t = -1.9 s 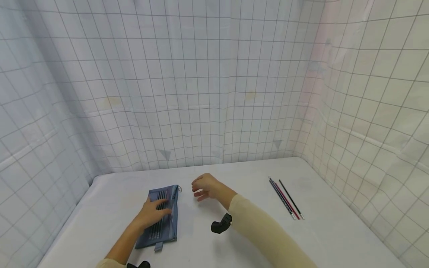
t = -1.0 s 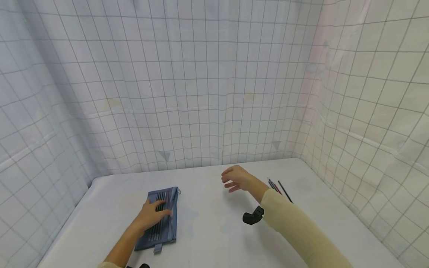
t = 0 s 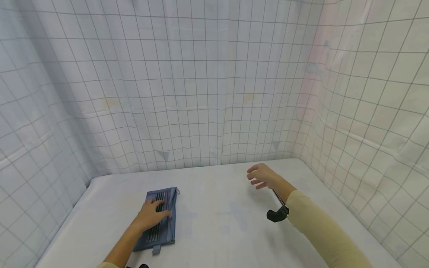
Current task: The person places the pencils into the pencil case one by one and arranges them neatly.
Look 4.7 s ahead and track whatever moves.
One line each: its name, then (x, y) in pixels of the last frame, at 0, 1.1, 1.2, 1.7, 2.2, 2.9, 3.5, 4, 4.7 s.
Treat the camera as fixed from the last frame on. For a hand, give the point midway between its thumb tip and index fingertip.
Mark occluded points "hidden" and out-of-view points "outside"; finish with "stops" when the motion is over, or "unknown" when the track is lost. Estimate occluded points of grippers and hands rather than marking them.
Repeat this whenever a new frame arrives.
dark blue-black pencil: (280, 199) (280, 199) (280, 199) (280, 200) (280, 199) (271, 195) (256, 193) (239, 197) (218, 203)
right hand: (240, 175) (264, 183) (265, 185) (266, 191) (267, 188) (257, 183) (244, 183) (228, 185) (206, 190)

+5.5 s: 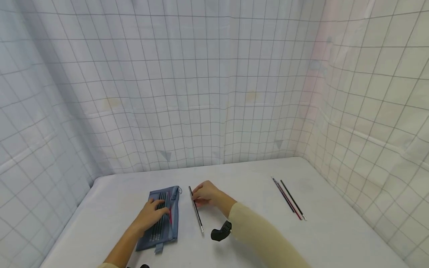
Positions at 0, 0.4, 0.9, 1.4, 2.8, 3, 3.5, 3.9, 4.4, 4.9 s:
dark blue-black pencil: (196, 209) (185, 213) (177, 216) (173, 214) hidden hidden hidden hidden hidden hidden
right hand: (185, 196) (175, 199) (169, 198) (169, 199) (174, 195) (178, 193) (191, 187) (202, 183) (217, 180) (233, 178)

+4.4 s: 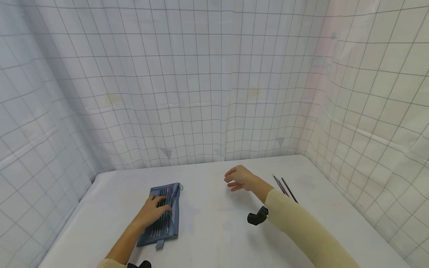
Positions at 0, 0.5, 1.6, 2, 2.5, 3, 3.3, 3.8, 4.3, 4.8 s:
dark pencil with light stripes: (284, 192) (284, 192) (284, 192) (284, 192) (284, 192) (284, 192) (284, 194) (284, 191) (279, 186) (272, 184)
right hand: (218, 177) (233, 176) (263, 176) (268, 179) (274, 181) (273, 184) (274, 187) (273, 185) (268, 178) (261, 177)

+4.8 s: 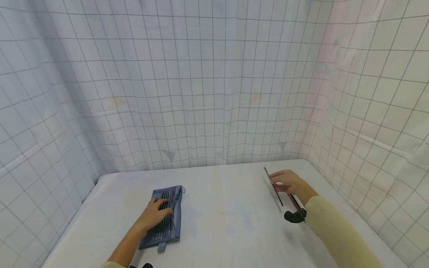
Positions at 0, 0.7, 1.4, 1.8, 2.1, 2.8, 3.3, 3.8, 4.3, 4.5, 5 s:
dark pencil with light stripes: (274, 188) (261, 189) (245, 192) (234, 195) (227, 197) (207, 204) (194, 207) (184, 210) (175, 210) (173, 209) hidden
right hand: (263, 180) (251, 182) (235, 184) (224, 187) (218, 190) (197, 196) (184, 201) (174, 202) (168, 202) (168, 200) (168, 197)

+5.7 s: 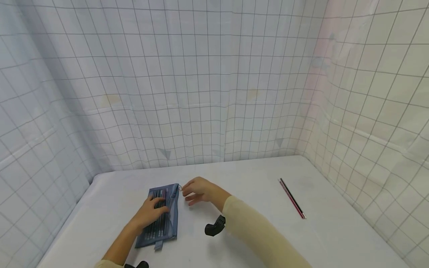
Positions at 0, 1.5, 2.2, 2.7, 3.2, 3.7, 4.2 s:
right hand: (176, 191) (211, 187) (225, 182) (238, 180) (248, 177) (260, 176) (273, 179)

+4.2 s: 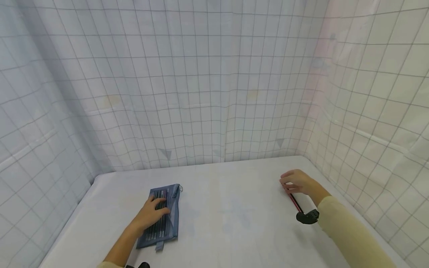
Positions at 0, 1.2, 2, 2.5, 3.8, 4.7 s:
red pencil: (293, 199) (292, 200) (291, 198) (285, 195) (253, 194) (232, 198)
right hand: (274, 180) (277, 188) (278, 184) (272, 182) (242, 182) (221, 183)

